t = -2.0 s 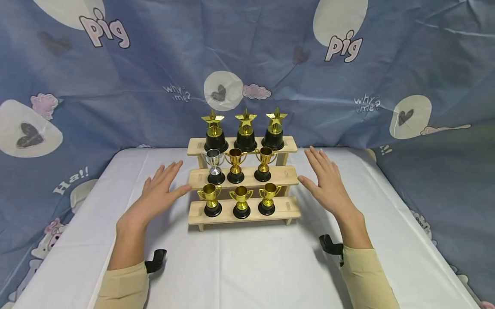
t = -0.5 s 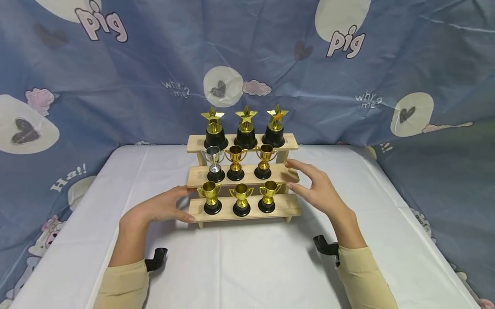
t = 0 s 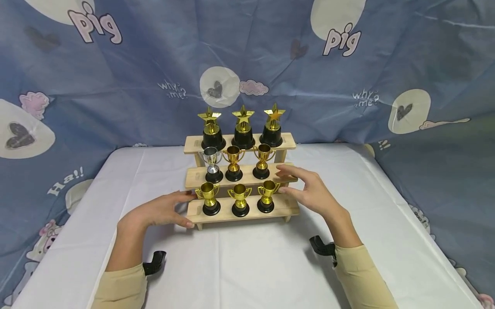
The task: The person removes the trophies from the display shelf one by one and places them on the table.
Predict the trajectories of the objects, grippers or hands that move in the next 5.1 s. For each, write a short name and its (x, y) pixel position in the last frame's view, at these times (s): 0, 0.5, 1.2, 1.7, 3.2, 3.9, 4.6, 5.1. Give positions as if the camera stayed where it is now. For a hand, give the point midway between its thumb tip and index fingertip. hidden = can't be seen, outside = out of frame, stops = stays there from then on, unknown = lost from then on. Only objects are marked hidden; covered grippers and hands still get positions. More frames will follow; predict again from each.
small gold cup trophy: (267, 196) (267, 196) (267, 196) (267, 196) (296, 183) (309, 175) (310, 166) (307, 165)
right hand: (272, 178) (268, 182) (260, 188) (260, 188) (290, 171) (301, 163) (306, 156) (303, 156)

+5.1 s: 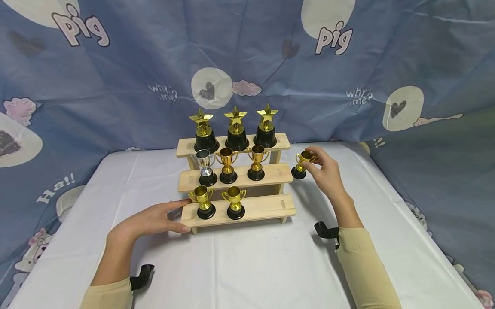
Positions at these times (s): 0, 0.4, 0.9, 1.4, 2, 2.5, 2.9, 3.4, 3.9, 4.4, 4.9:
small gold cup trophy: (302, 165) (298, 166) (294, 166) stops
right hand: (298, 156) (295, 157) (291, 157) (290, 159) (293, 154) (297, 151) (295, 151) (288, 156) (279, 163) (267, 170) (255, 178)

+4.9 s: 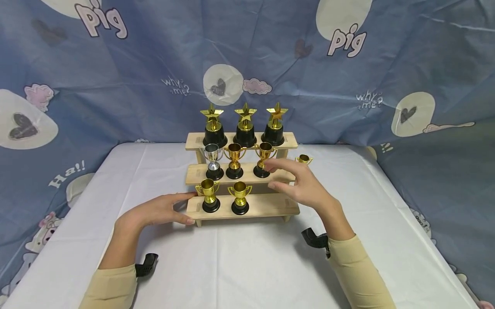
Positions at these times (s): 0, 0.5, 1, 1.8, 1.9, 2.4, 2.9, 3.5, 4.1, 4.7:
small gold cup trophy: (240, 197) (240, 197) (240, 197) (240, 197) (239, 197) (241, 199) (244, 198) (252, 193) (263, 186) (270, 182)
right hand: (261, 175) (250, 182) (243, 185) (233, 191) (233, 192) (233, 191) (236, 189) (245, 185) (258, 177) (266, 173)

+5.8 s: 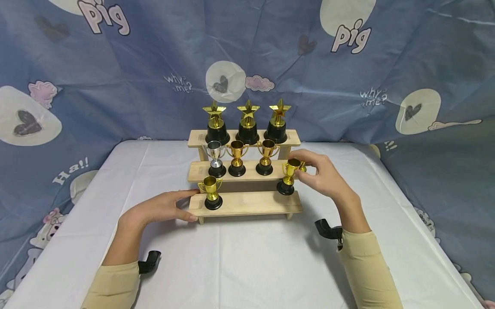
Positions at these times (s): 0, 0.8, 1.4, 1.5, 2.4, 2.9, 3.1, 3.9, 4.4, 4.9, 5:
small gold cup trophy: (289, 176) (302, 175) (313, 173) (315, 172) (323, 164) (324, 166) (324, 166) (323, 166) (322, 166) stops
right hand: (286, 165) (296, 163) (306, 160) (308, 160) (317, 154) (320, 157) (320, 158) (319, 158) (318, 157) stops

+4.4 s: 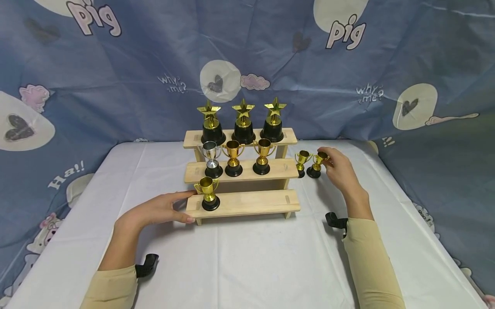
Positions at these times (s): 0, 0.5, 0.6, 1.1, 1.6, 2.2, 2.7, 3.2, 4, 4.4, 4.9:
right hand: (315, 155) (313, 154) (313, 154) (313, 154) (314, 150) (307, 152) (299, 157) (291, 160) (273, 170) (266, 175) (249, 183)

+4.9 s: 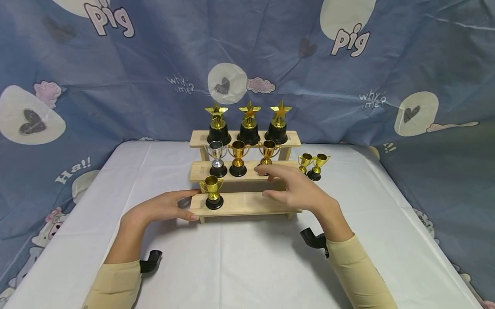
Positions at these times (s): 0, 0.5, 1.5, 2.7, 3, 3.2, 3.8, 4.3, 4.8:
small gold cup trophy: (213, 192) (213, 192) (213, 192) (213, 192) (213, 192) (214, 194) (218, 195) (228, 191) (240, 189)
right hand: (254, 182) (240, 185) (221, 189) (210, 188) (210, 188) (210, 190) (213, 189) (222, 185) (234, 181)

